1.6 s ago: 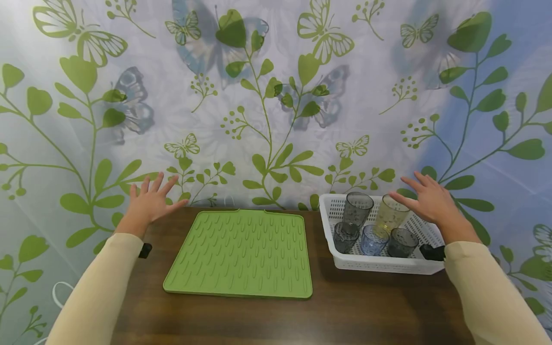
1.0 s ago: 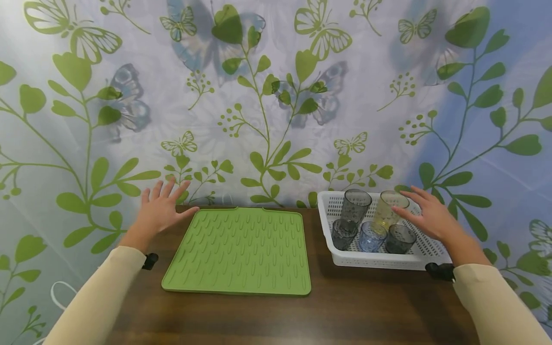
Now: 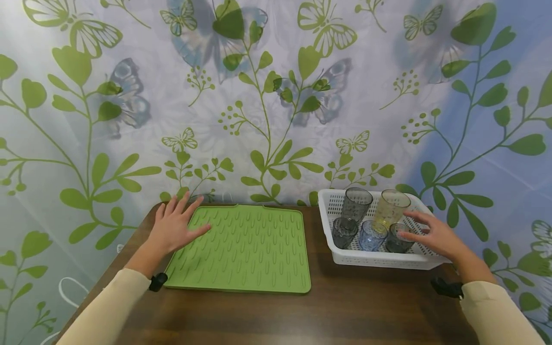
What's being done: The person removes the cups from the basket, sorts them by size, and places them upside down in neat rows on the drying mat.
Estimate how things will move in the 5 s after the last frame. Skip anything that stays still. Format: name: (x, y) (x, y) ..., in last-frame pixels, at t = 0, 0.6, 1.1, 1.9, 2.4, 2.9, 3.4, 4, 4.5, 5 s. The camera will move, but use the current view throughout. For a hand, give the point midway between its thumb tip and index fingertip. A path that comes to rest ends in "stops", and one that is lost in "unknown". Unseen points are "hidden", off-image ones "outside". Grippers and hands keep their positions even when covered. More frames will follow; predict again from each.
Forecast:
small dark gray-green glass: (398, 239) (398, 239) (398, 239) (398, 239) (400, 227) (401, 219) (395, 214) (372, 213) (349, 218) (326, 228)
left hand: (208, 212) (220, 219) (229, 221) (242, 227) (252, 230) (260, 227) (265, 225) (281, 224) (295, 225) (305, 227)
right hand: (406, 224) (404, 221) (404, 223) (404, 227) (405, 226) (403, 217) (394, 213) (370, 216) (348, 219) (323, 228)

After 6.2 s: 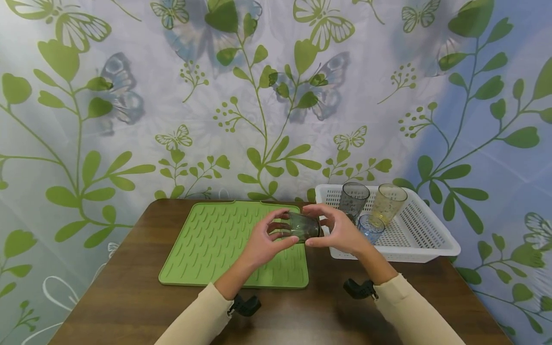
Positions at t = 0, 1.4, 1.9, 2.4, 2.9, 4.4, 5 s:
small dark gray-green glass: (302, 228) (295, 226) (291, 229) (283, 231) (275, 230) (256, 218) (244, 213)
left hand: (298, 224) (277, 227) (252, 237) (224, 242) (200, 252) (191, 261) (191, 262)
right hand: (309, 225) (302, 225) (298, 228) (290, 228) (282, 228) (263, 215) (252, 210)

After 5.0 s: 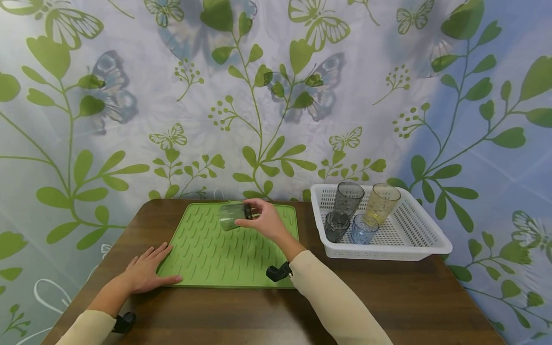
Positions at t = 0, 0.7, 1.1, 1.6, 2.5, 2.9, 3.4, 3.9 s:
small dark gray-green glass: (234, 216) (222, 213) (216, 212) (211, 213) (205, 215) stops
right hand: (242, 212) (228, 210) (222, 208) (214, 208) (207, 212) (206, 211) (207, 213) (216, 209)

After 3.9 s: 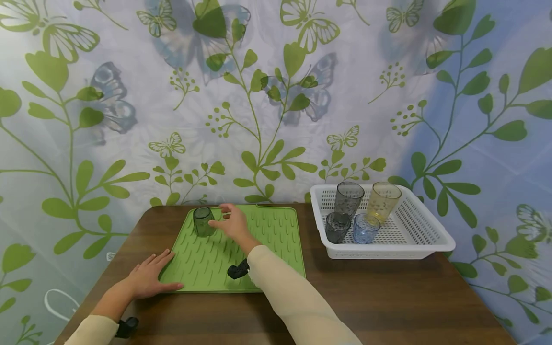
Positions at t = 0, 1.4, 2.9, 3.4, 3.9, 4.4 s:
right hand: (217, 214) (289, 196) (352, 201) (364, 205) (370, 207) (372, 210)

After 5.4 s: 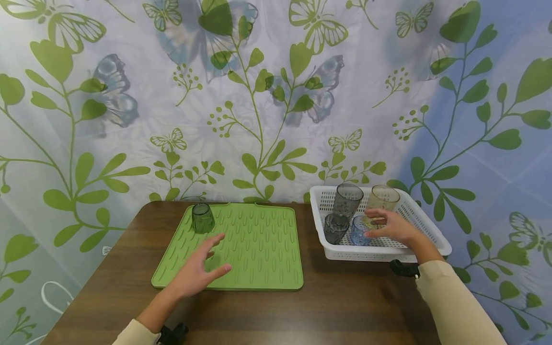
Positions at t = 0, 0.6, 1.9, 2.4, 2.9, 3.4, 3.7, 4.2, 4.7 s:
small clear blue glass: (361, 230) (362, 231) (365, 228) (362, 222) (351, 216) (338, 215) (331, 216) (318, 217) (314, 218)
left hand: (231, 249) (242, 250) (252, 246) (261, 235) (274, 227) (288, 222) (293, 220) (301, 219) (306, 217)
right hand: (369, 224) (368, 226) (370, 226) (366, 220) (356, 215) (343, 214) (335, 214) (324, 216) (315, 220)

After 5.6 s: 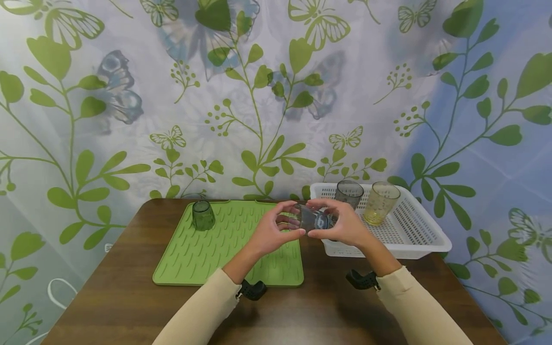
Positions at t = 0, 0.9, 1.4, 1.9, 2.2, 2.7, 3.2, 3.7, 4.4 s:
small clear blue glass: (314, 218) (308, 223) (305, 225) (299, 226) (296, 226) (287, 226) (279, 226) (272, 221) (267, 214)
left hand: (305, 217) (301, 223) (299, 225) (289, 226) (275, 232) (244, 239) (216, 248) (195, 253) (184, 259)
right hand: (313, 218) (315, 224) (312, 226) (306, 226) (303, 226) (294, 227) (285, 225) (280, 220) (275, 213)

